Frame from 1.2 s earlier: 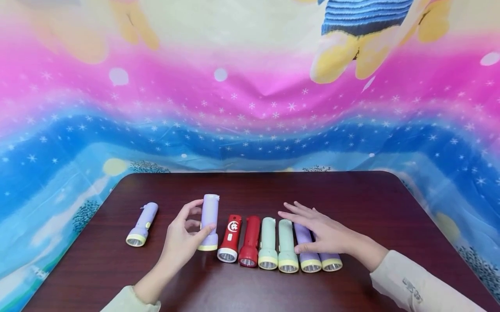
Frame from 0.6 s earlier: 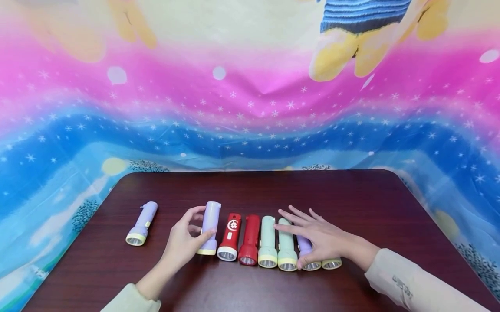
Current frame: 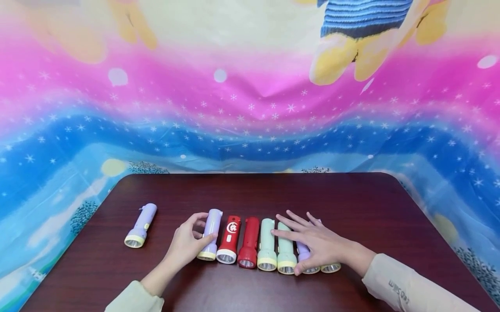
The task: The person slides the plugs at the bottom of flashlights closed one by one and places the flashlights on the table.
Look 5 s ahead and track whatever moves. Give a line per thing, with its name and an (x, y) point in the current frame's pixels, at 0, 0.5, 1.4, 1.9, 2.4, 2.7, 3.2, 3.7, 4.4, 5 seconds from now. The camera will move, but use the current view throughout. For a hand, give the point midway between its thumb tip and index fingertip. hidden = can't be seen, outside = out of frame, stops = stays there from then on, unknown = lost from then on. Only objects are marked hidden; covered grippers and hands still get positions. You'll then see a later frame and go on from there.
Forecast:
left hand: (214, 226) (217, 228) (216, 230) (211, 229) (194, 223) (176, 219) (147, 213) (140, 217) (143, 220) (145, 221)

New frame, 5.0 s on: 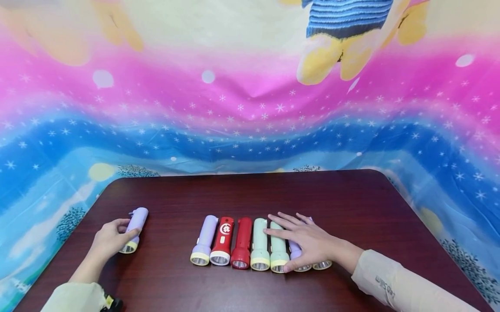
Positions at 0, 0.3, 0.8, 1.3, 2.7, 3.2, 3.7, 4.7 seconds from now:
lavender flashlight with yellow rim: (135, 229) (135, 230) (136, 227) (141, 222) (160, 215) (168, 215) (176, 218) (197, 211)
left hand: (135, 225) (135, 226) (137, 224) (140, 218) (160, 211) (169, 211) (178, 213) (199, 207)

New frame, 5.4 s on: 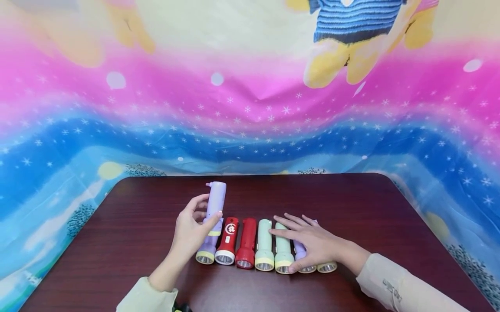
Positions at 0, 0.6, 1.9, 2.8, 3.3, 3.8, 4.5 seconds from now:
lavender flashlight with yellow rim: (215, 209) (223, 206) (245, 216) (249, 219) (252, 220) (255, 226) (256, 227)
left hand: (217, 205) (225, 203) (247, 213) (253, 216) (255, 217) (258, 223) (259, 224)
right hand: (281, 251) (279, 231) (257, 200) (251, 203) (253, 204) (255, 208) (257, 210)

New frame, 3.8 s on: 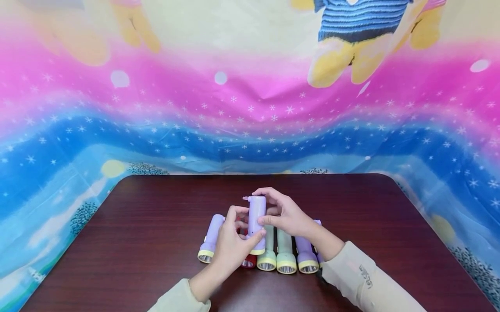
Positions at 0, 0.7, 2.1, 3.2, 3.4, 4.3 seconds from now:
lavender flashlight with yellow rim: (257, 225) (258, 226) (253, 224) (235, 224) (230, 223) (210, 221)
left hand: (260, 222) (261, 224) (257, 223) (236, 223) (231, 222) (212, 219)
right hand: (257, 208) (259, 209) (258, 208) (241, 209) (236, 207) (216, 205)

